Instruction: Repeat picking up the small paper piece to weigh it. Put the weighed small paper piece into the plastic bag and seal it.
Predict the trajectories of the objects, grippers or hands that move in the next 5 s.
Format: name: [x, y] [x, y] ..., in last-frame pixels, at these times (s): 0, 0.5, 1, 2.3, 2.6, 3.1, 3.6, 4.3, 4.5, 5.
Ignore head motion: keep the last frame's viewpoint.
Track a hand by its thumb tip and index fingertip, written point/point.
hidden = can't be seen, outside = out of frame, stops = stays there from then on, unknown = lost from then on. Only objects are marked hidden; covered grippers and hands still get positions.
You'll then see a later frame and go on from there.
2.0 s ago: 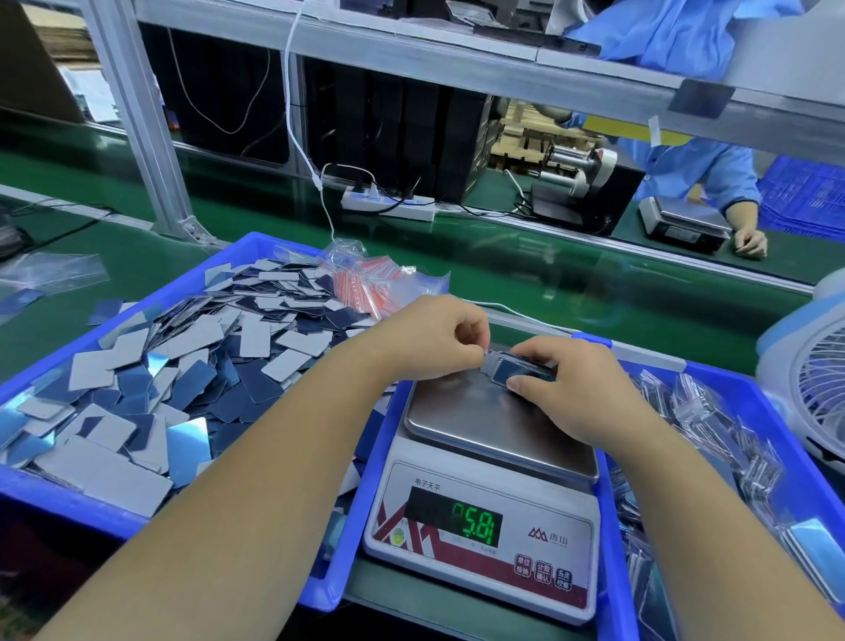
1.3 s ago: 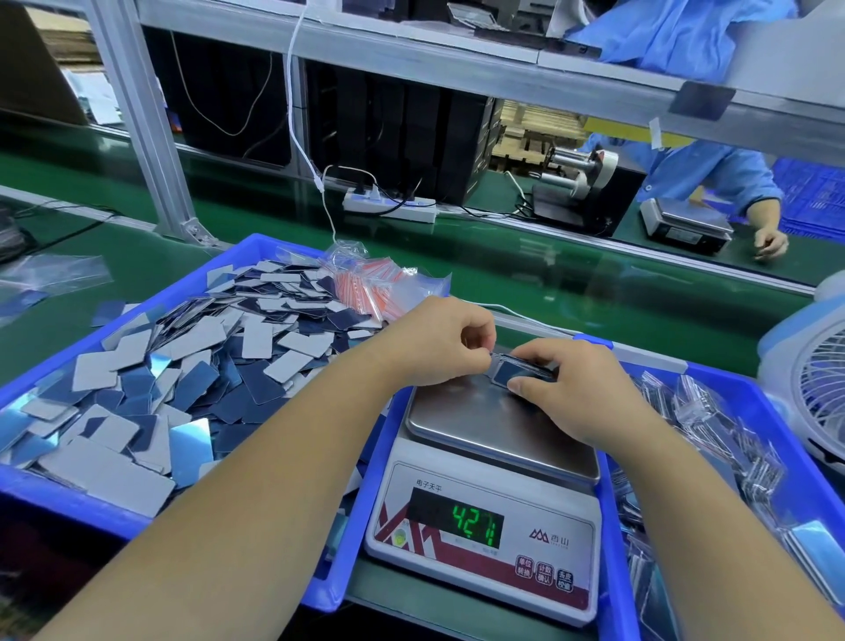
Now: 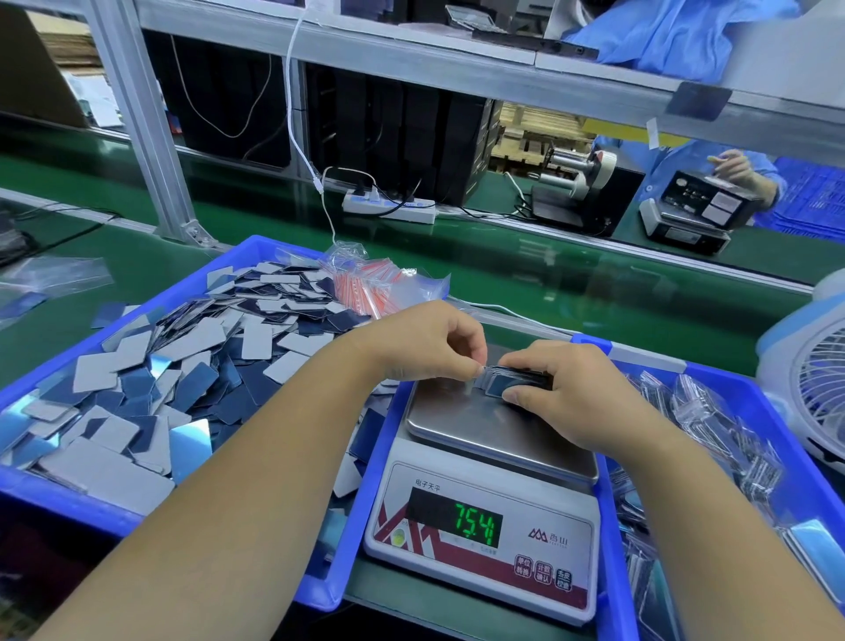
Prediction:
stack of small blue cards: [512, 383] [514, 382] [517, 381] [493, 337] [503, 283] [501, 245] [508, 261] [516, 266] [505, 277] [465, 383]
small grey card: hidden [490, 371] [492, 356] [547, 276] [600, 178] [588, 21] [575, 45] [565, 41] [577, 40] hidden
left hand: [475, 370]/[480, 372] [483, 365]/[486, 367] [473, 338]/[470, 341] [530, 279]/[531, 270] [576, 180]/[583, 167] [566, 24]/[563, 20] [556, 26]/[568, 23] [571, 60]/[582, 41] [565, 58]/[579, 32] [545, 267]/[554, 267]
right hand: [504, 390]/[493, 375] [505, 386]/[494, 373] [506, 384]/[506, 374] [483, 348]/[477, 329] [491, 293]/[487, 278] [488, 257]/[487, 240] [489, 268]/[496, 252] [492, 273]/[499, 257] [483, 287]/[489, 273] [454, 392]/[449, 376]

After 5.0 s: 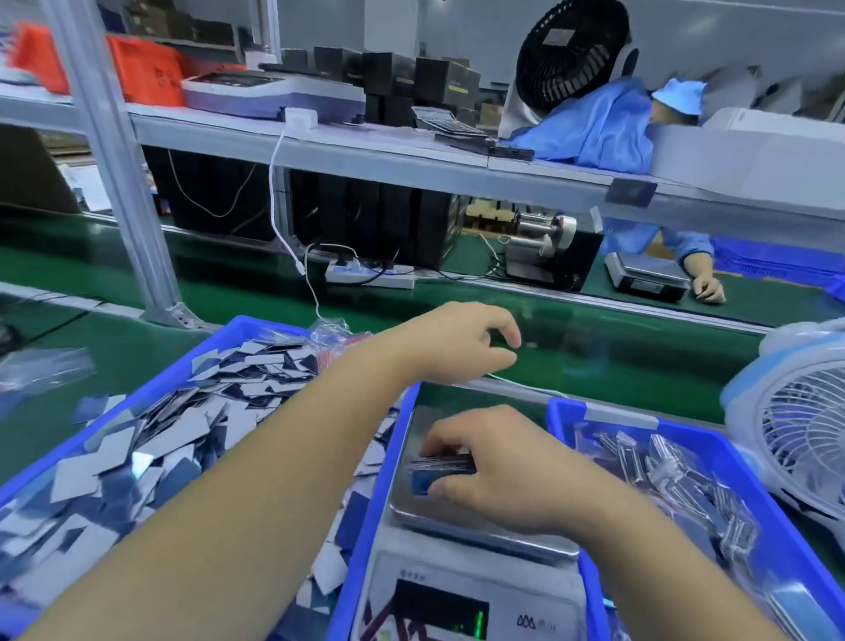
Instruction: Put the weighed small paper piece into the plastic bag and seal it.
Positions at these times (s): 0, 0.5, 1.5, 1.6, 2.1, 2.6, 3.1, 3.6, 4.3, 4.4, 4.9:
stack of small blue cards: [440, 473] [460, 474] [475, 477] [475, 477] [475, 477] [475, 477] [475, 477] [475, 477] [476, 480] [476, 467] [480, 462]
small blue-faced card: hidden hidden [408, 415] [477, 417] [479, 457] [478, 467] [478, 467] [478, 467] hidden hidden hidden
left hand: [509, 350]/[518, 347] [329, 481]/[334, 465] [400, 409]/[403, 415] [452, 417]/[459, 420] [457, 443]/[471, 430] [458, 434]/[469, 418] [468, 424]/[478, 411] [469, 430]/[480, 417] [474, 484]/[480, 452] [471, 478]/[476, 447] [448, 464]/[499, 417]
right hand: [428, 486]/[424, 466] [449, 481]/[442, 460] [493, 418]/[488, 430] [489, 415]/[481, 436] [492, 455]/[494, 453] [496, 444]/[501, 456] [497, 442]/[501, 454] [480, 451]/[489, 464] [464, 497]/[490, 481] [466, 488]/[491, 468] [470, 481]/[467, 450]

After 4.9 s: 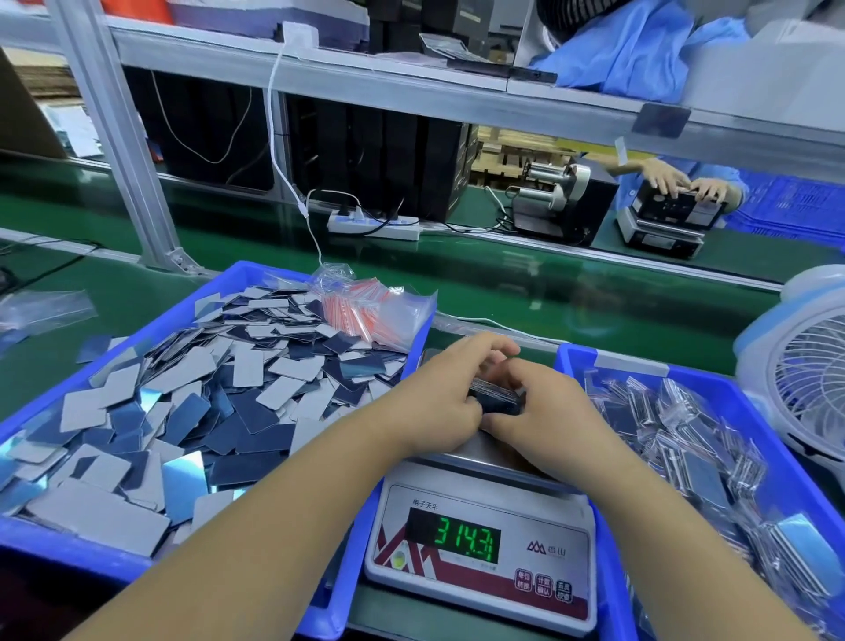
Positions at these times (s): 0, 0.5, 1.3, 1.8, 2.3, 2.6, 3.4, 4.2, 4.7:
stack of small blue cards: [494, 398] [498, 381] [490, 398] [490, 398] [490, 398] [492, 376] [524, 345] [521, 345] [518, 348]
small clear zip bag: hidden hidden hidden [410, 311] [418, 314] [430, 286] [485, 339] [441, 310] [447, 314]
left hand: [461, 399]/[514, 353] [451, 352]/[478, 317] [401, 335]/[418, 335] [406, 334]/[423, 336] [406, 333]/[411, 350] [408, 284]/[422, 298] [494, 328]/[499, 342] [492, 336]/[470, 357] [481, 344]/[483, 344]
right hand: [483, 416]/[480, 386] [490, 394]/[496, 387] [484, 406]/[486, 397] [483, 405]/[486, 397] [483, 403]/[484, 395] [482, 380]/[485, 368] [525, 348]/[520, 336] [513, 347]/[520, 329] [512, 351]/[517, 333]

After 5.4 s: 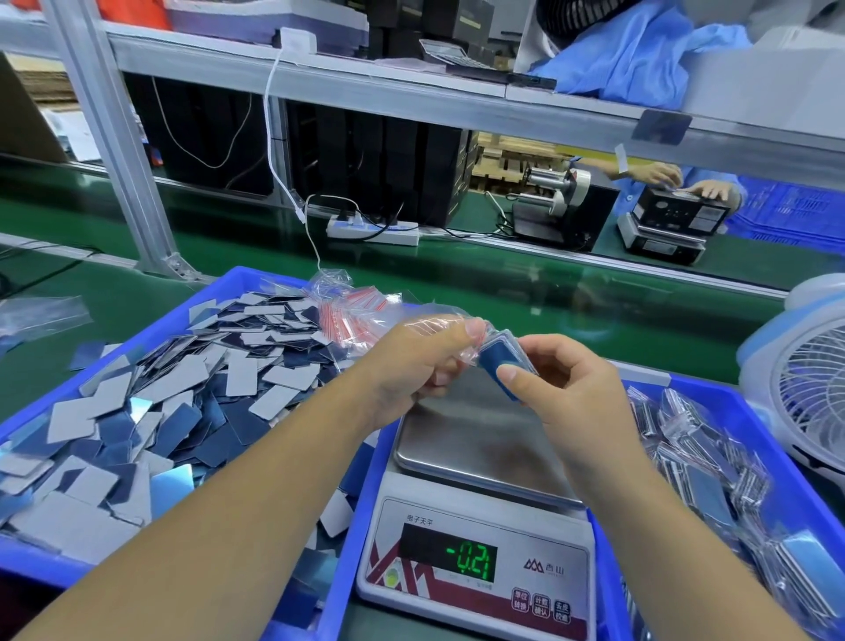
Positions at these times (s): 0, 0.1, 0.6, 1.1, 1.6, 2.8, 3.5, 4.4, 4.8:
stack of small blue cards: [506, 361] [509, 354] [502, 376] [490, 339] [468, 350] [487, 398] [482, 406] [494, 415] [495, 412]
small clear zip bag: [442, 326] [451, 329] [468, 338] [459, 321] [472, 336] [490, 384] [484, 397] [494, 408] [489, 409]
left hand: [488, 321]/[487, 350] [484, 324]/[488, 350] [501, 372]/[504, 364] [490, 341]/[494, 337] [518, 371]/[519, 354] [480, 359]/[477, 357] [498, 373]/[498, 372] [484, 370]/[487, 369] [455, 331]/[450, 353]
right hand: [502, 370]/[505, 344] [505, 366]/[510, 341] [490, 382]/[500, 362] [511, 363]/[517, 357] [506, 359]/[504, 361] [518, 358]/[553, 340] [493, 372]/[514, 357] [517, 371]/[528, 366] [508, 382]/[517, 385]

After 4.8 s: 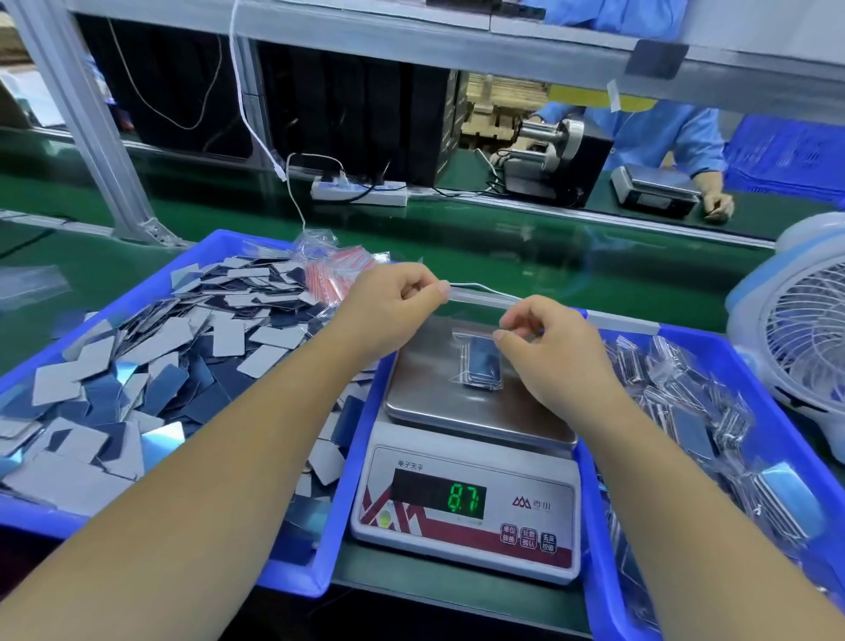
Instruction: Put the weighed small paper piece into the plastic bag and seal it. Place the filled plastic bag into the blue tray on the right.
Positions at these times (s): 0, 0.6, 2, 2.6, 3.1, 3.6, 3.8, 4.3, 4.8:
small card with blue and white faces: hidden hidden [583, 384] [583, 377] [582, 370] [602, 409] [605, 413] [628, 405] [581, 385]
left hand: [442, 283]/[438, 305] [439, 287]/[439, 309] [493, 320]/[493, 339] [478, 308]/[476, 325] [461, 306]/[462, 325] [464, 308]/[465, 328] [465, 309]/[468, 329] [461, 304]/[462, 325] [454, 289]/[457, 312]
right hand: [497, 332]/[505, 334] [487, 338]/[495, 343] [673, 380]/[658, 388] [589, 370]/[568, 346] [595, 356]/[574, 360] [595, 387]/[595, 391] [608, 390]/[599, 396] [619, 381]/[621, 389] [574, 359]/[575, 372]

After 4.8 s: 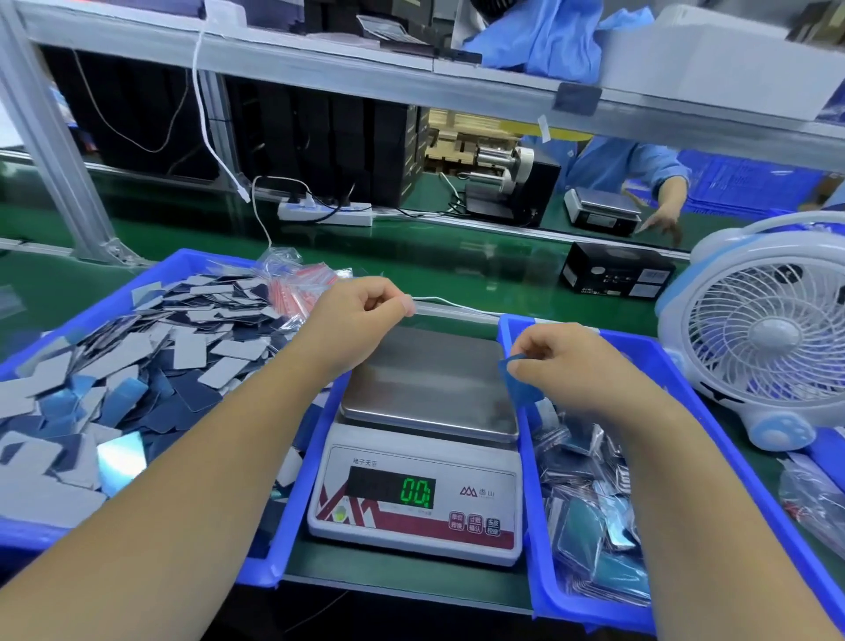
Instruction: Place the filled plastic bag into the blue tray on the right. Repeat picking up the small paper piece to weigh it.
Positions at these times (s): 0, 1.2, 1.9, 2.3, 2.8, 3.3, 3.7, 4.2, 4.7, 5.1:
small card with blue and white faces: [520, 382] [413, 372] [414, 372] [410, 371] [408, 375] [409, 377] [409, 379] [409, 380] [411, 381] [413, 372]
bunch of small grey-white cards: hidden hidden hidden hidden hidden hidden hidden [283, 438] [291, 405] [287, 313]
left hand: [405, 299]/[407, 320] [279, 458]/[263, 422] [299, 449]/[307, 422] [273, 420]/[282, 392] [266, 454]/[218, 395] [285, 491]/[266, 419] [276, 487]/[278, 402] [309, 409]/[288, 412] [293, 425]/[290, 392] [289, 335]/[293, 313]
right hand: [514, 360]/[514, 371] [414, 344]/[408, 355] [408, 347]/[404, 360] [408, 347]/[404, 359] [399, 358]/[397, 369] [401, 359]/[398, 370] [401, 363]/[397, 374] [400, 363]/[396, 371] [401, 361]/[397, 371] [429, 335]/[424, 347]

